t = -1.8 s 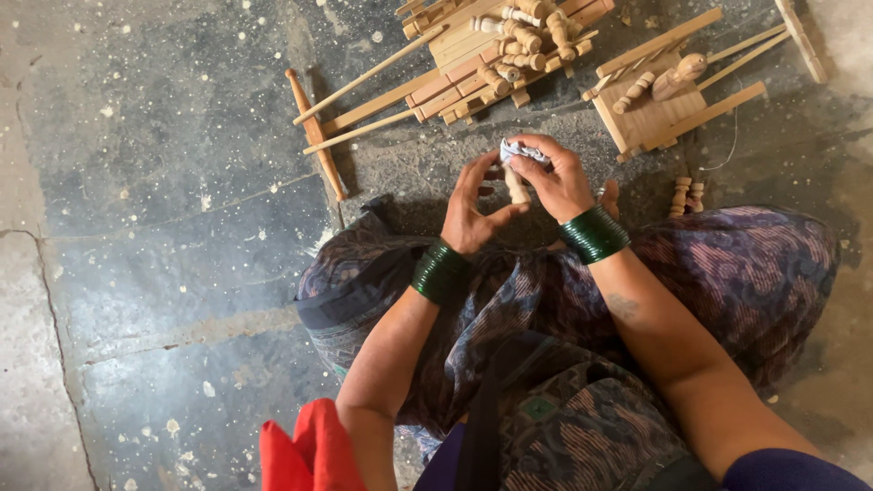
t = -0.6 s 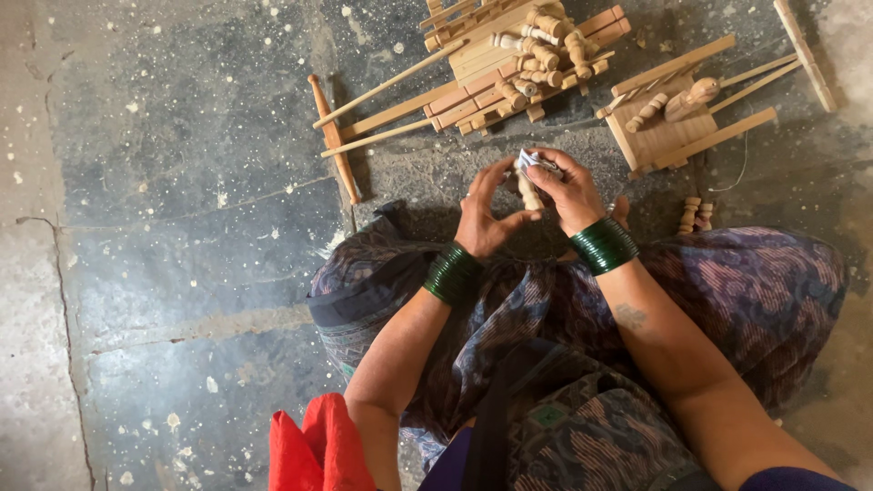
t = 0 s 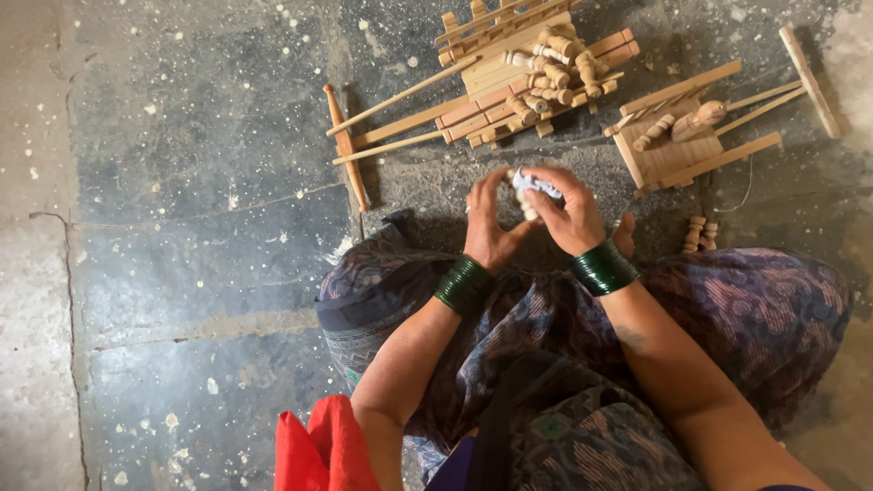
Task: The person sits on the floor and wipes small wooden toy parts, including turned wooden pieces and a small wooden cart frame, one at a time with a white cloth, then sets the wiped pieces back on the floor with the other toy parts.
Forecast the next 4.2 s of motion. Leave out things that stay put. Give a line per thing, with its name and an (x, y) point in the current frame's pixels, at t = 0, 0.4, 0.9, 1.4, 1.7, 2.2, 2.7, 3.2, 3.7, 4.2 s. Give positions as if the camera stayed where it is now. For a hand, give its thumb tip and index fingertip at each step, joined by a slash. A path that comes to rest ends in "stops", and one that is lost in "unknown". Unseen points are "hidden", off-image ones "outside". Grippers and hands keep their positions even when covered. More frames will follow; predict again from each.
white cloth: (535, 185) (543, 184) (540, 182) (539, 185) (539, 196) (539, 195) (544, 221) (557, 227) (679, 134) hidden
ribbed turned wooden piece: (524, 199) (531, 204) (531, 204) (527, 197) (526, 204) (531, 209) (518, 195) (536, 200) (658, 135) hidden
left hand: (536, 222)/(503, 169) (543, 230)/(510, 173) (543, 234)/(513, 173) (541, 228)/(508, 165) (533, 228)/(507, 169) (537, 227)/(509, 172) (524, 219)/(491, 166) (531, 223)/(529, 175) (521, 211)/(504, 165) (519, 220)/(517, 178)
right hand: (529, 195)/(525, 175) (537, 193)/(532, 178) (538, 191)/(532, 176) (538, 192)/(532, 178) (527, 204)/(525, 185) (532, 198)/(524, 186) (525, 198)/(538, 202) (534, 206)/(534, 197) (663, 140)/(663, 127) (666, 152)/(656, 151)

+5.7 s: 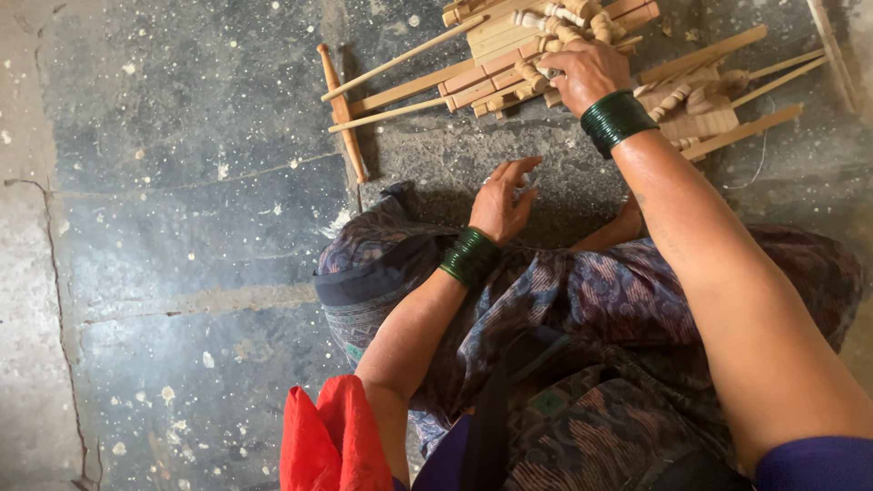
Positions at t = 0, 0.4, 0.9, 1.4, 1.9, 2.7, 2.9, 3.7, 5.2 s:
white cloth: (552, 75) (581, 71) (607, 161) (573, 128) (551, 144) (528, 175) (558, 138) (542, 163) (597, 135)
pale turned wooden peg: (544, 68) (554, 55) (551, 157) (543, 156) (536, 168) (526, 156) (533, 157) (524, 171) (534, 145)
left hand: (532, 193)/(537, 156) (533, 193)/(538, 159) (541, 181)/(529, 147) (526, 170)/(532, 173) (533, 174)/(531, 171) (502, 159)/(524, 158) (507, 163)/(530, 160) (532, 178)/(517, 161) (506, 158)/(522, 170)
right hand: (552, 79)/(545, 62) (570, 61)/(564, 45) (583, 152)/(567, 141) (588, 103)/(582, 94) (539, 133)/(543, 122) (519, 166)/(520, 157) (541, 131)/(542, 123) (529, 153)/(533, 143) (588, 121)/(591, 111)

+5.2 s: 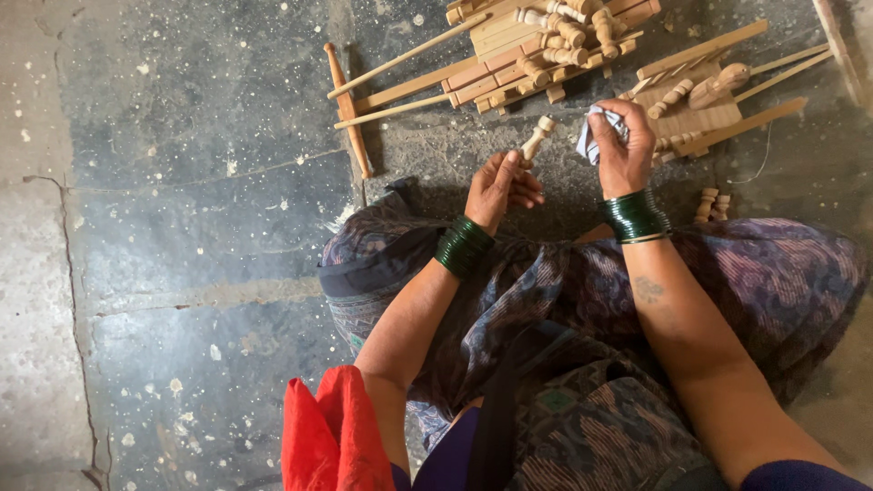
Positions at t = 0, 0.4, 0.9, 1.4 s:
white cloth: (600, 131) (562, 160) (563, 168) (568, 165)
pale turned wooden peg: (536, 139) (542, 150) stops
left hand: (510, 154)/(526, 167) (528, 167)/(525, 167) (535, 175)/(529, 163) (527, 173)/(524, 165)
right hand: (591, 117)/(594, 107) (555, 156)/(552, 123) (550, 164)/(552, 143) (551, 161)/(546, 143)

